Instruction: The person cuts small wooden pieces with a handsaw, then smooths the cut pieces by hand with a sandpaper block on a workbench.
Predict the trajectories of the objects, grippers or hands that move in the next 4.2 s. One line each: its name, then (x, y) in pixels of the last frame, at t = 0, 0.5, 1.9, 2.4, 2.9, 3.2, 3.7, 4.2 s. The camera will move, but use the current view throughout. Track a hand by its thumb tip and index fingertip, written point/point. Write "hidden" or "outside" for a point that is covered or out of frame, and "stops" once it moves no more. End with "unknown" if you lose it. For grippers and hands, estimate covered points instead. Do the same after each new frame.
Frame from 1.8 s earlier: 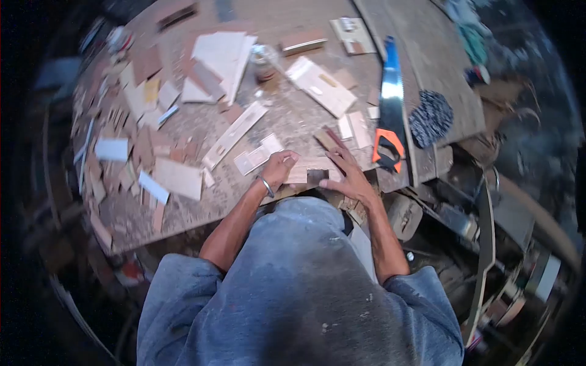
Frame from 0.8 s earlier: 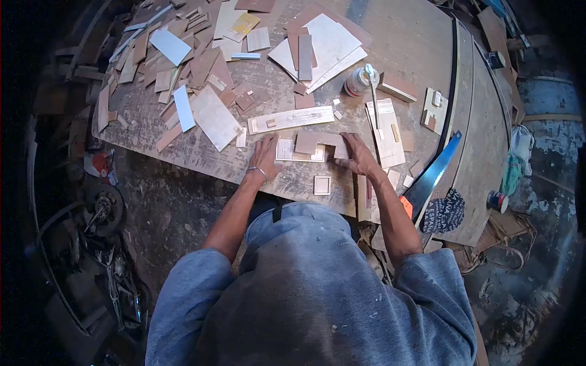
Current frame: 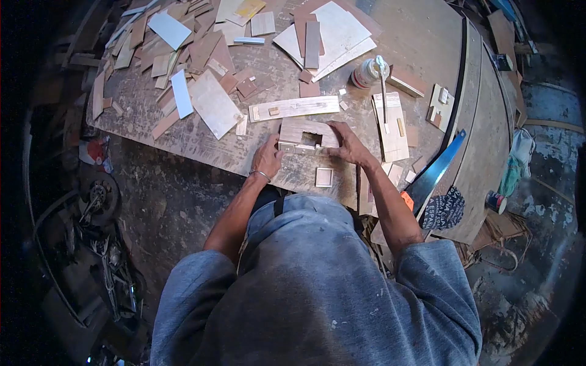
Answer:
notched plywood panel: (309, 132) (306, 137) (306, 142) (306, 143) (306, 144) (307, 145) (305, 143) (305, 129)
left hand: (282, 152)/(279, 138) (284, 153)/(283, 145) (283, 160)/(281, 130) (283, 161)/(280, 132) (284, 160)/(280, 133) (283, 161)/(279, 134) (284, 160)/(279, 131) (283, 147)/(279, 118)

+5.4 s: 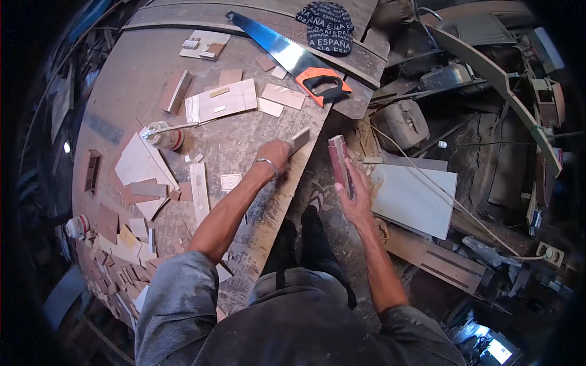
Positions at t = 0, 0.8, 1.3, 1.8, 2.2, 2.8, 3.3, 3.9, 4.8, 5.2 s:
notched plywood panel: (296, 143) (298, 153) (297, 168) (300, 162) (308, 159) (305, 158) (305, 155) (306, 153) (306, 154) (304, 158)
red sandpaper block: (341, 165) (320, 169) (316, 184) (319, 180) (324, 171) (315, 168) (313, 161) (315, 158) (313, 158) (317, 162)
left hand: (283, 159)/(283, 153) (287, 155)/(289, 148) (297, 164)/(305, 133) (287, 184)/(307, 136) (282, 183)/(308, 139) (291, 176)/(314, 138) (294, 161)/(311, 138) (292, 167)/(312, 136) (296, 158)/(315, 139) (294, 165)/(315, 139)
right hand: (338, 185)/(347, 160) (320, 183)/(332, 161) (316, 183)/(319, 176) (326, 167)/(314, 175) (333, 160)/(319, 165) (318, 155)/(312, 161) (318, 155)/(312, 162) (318, 148)/(315, 157) (317, 145)/(311, 153) (317, 152)/(312, 159)

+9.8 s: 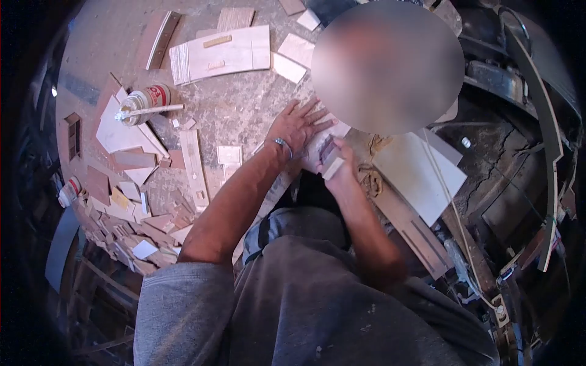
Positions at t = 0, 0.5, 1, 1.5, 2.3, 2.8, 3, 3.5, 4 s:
red sandpaper block: (331, 157) (331, 155) (331, 156) (330, 164) (330, 155) (329, 157) (328, 159) (330, 155) (391, 207)
left hand: (310, 143)/(336, 123) (310, 140)/(337, 122) (309, 139)/(335, 122) (308, 135)/(336, 121) (309, 151)/(337, 120) stops
right hand: (336, 139)/(326, 141) (337, 135)/(329, 140) (338, 135)/(330, 139) (337, 144)/(327, 149) (339, 132)/(328, 134) (338, 139)/(325, 143) (338, 137)/(324, 142) (339, 133)/(327, 137) (405, 198)/(391, 200)

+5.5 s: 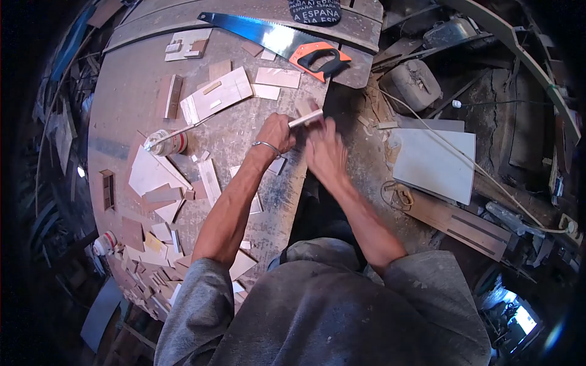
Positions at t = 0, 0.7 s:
right hand: (313, 148)/(313, 129) (316, 126)/(316, 114)

